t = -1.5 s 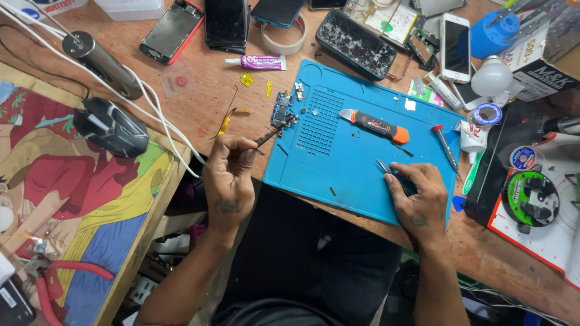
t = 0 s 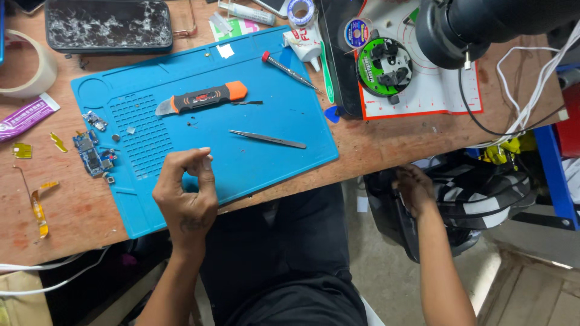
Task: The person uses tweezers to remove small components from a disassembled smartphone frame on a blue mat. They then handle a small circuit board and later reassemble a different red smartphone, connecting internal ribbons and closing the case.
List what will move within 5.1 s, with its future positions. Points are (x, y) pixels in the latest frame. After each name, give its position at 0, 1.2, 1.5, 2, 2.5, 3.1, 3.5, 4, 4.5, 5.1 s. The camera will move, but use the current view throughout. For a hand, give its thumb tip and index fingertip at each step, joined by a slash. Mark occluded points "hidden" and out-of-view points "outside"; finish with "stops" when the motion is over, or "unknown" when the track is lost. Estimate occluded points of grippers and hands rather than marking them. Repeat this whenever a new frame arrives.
small circuit board: (95, 120) (95, 120) (95, 120) (95, 120) (91, 118) (104, 119) (106, 119) (146, 137) (150, 152) (169, 164)
left hand: (206, 158)/(204, 153) (105, 187)/(84, 188) (97, 181)/(85, 184) (79, 182)/(68, 186) (71, 182)/(60, 180) (64, 190)/(52, 186) (68, 191)/(54, 185) (117, 179)/(102, 169) (142, 171)/(125, 163) (146, 175)/(134, 164)
right hand: (397, 181)/(391, 167) (352, 215)/(338, 197) (158, 165)/(151, 158) (110, 144)/(100, 136) (85, 115)/(67, 112) (92, 116)/(78, 111) (96, 127)/(85, 117) (121, 126)/(132, 128) (134, 140)/(137, 138) (169, 152)/(162, 146)

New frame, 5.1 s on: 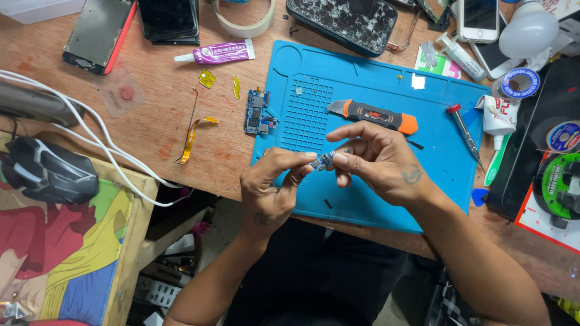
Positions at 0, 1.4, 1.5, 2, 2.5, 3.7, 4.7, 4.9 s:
left hand: (311, 167)/(313, 156) (309, 164)/(307, 155) (310, 164)/(307, 155) (308, 163)/(309, 155) (307, 161)/(308, 153) (304, 155)/(297, 147) (308, 163)/(306, 153) (308, 164)/(308, 154)
right hand: (341, 157)/(331, 145) (340, 161)/(329, 151) (340, 161)/(329, 151) (337, 160)/(328, 144) (337, 161)/(328, 155) (339, 152)/(331, 134) (319, 171)/(313, 160) (320, 167)/(318, 159)

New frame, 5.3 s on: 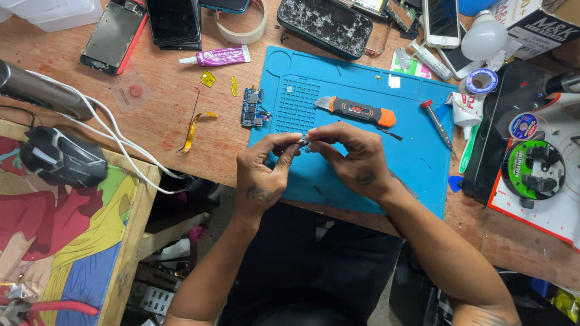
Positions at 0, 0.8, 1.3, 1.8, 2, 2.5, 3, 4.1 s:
small circuit board: (305, 144) (314, 149) (315, 148) (309, 147) (309, 146) (318, 154) (524, 320) hidden
left hand: (298, 146)/(300, 136) (296, 145)/(298, 134) (295, 144)/(296, 135) (302, 150)/(301, 144) (302, 157)/(301, 146) (311, 157)/(303, 131) (301, 148)/(299, 139) (267, 124)/(242, 91)
right hand: (314, 148)/(309, 136) (313, 157)/(318, 139) (326, 150)/(317, 140) (316, 150)/(304, 144) (316, 150)/(306, 144) (315, 161)/(314, 152) (529, 320)/(524, 307) (446, 260)/(441, 247)

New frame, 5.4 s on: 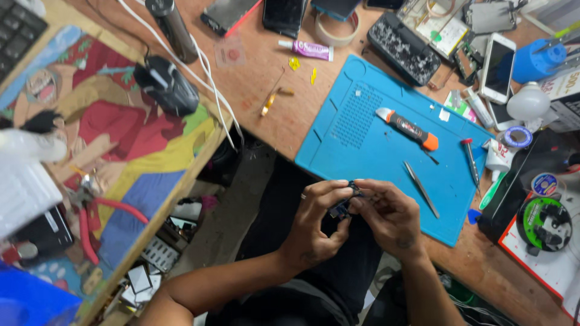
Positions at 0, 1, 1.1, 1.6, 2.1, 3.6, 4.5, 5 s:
orange flex cable: (271, 100) (271, 100) (271, 100) (271, 100) (271, 100) (217, 261) hidden hidden
left hand: (350, 221)/(347, 189) (241, 135)/(234, 136) (244, 114)/(239, 115) (242, 120)/(237, 124) (232, 141)/(229, 146) (215, 261)/(212, 260) (114, 306)/(109, 305) (257, 240)/(256, 234)
right hand: (356, 203)/(358, 183) (402, 213)/(411, 193) (409, 208)/(418, 187) (419, 185)/(428, 166) (421, 175)/(427, 171) (245, 236)/(235, 218) (340, 212)/(341, 195) (404, 193)/(408, 172)

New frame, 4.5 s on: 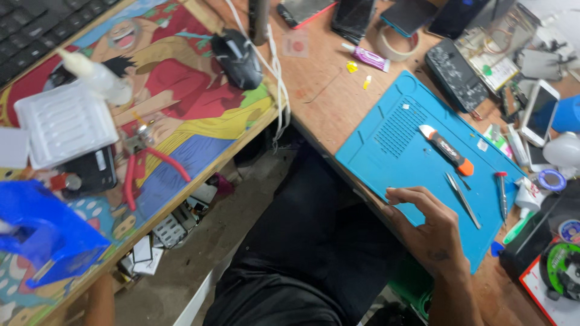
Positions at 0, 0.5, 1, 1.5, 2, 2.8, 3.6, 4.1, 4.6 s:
square yellow tape piece: (352, 67) (352, 67) (352, 70) (352, 72) (398, 182) outside hidden hidden hidden
narrow yellow tape piece: (367, 82) (367, 82) (367, 82) (355, 74) (400, 188) outside hidden hidden hidden
thin antenna wire: (324, 87) (324, 87) (324, 87) (324, 87) (324, 87) (324, 87) (324, 87) (324, 87) (338, 95)
left hand: (112, 264)/(107, 262) (285, 225)/(285, 219) (384, 89)/(382, 79) (366, 79)/(362, 67) (394, 97)/(390, 89) (413, 116)/(409, 116) (444, 148)/(447, 142) (348, 94)/(344, 78) (346, 95)/(340, 93)
right hand: (385, 210)/(392, 193) (449, 205)/(458, 186) (447, 199)/(456, 185) (448, 199)/(457, 184) (458, 197)/(471, 184) outside outside outside (454, 208)/(463, 192)

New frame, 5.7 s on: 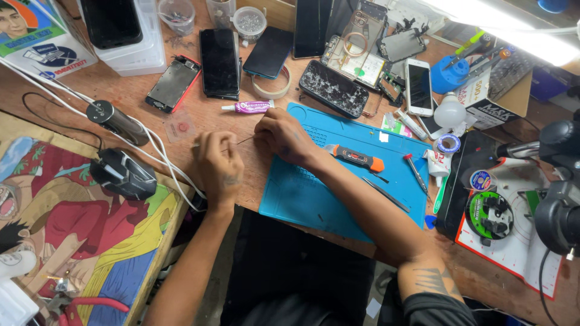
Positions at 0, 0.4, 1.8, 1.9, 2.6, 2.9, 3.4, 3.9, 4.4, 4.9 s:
metal tweezers: (386, 194) (386, 194) (386, 194) (386, 194) (437, 174) (423, 177) (409, 148) (415, 150) stops
red-capped precision screwdriver: (418, 177) (418, 177) (418, 177) (418, 177) (418, 177) (418, 175) (410, 146) (438, 142) stops
orange and black utility knife: (354, 158) (354, 158) (354, 158) (354, 158) (354, 158) (354, 158) (359, 158) (349, 136) (395, 116) (400, 107)
small black flex strip: (381, 177) (381, 177) (381, 177) (381, 177) (381, 177) (381, 177) (381, 177) (381, 177) (376, 178) (412, 156)
left hand: (232, 137)/(228, 139) (225, 139)/(221, 136) (284, 192)/(286, 180) (286, 190)/(286, 180) (285, 177)/(284, 173) (285, 177)/(285, 170) (365, 169)/(368, 152) (355, 144)/(353, 132) (398, 121)/(402, 108) (405, 116)/(407, 105)
right hand: (258, 137)/(259, 133) (454, 176)/(455, 165) (537, 124)/(541, 117) (483, 152)/(485, 146) (433, 183)/(443, 175) (424, 182)/(434, 180) (413, 158)/(418, 151) (392, 173)/(400, 166) (388, 177)/(394, 174) (419, 158)/(423, 150)

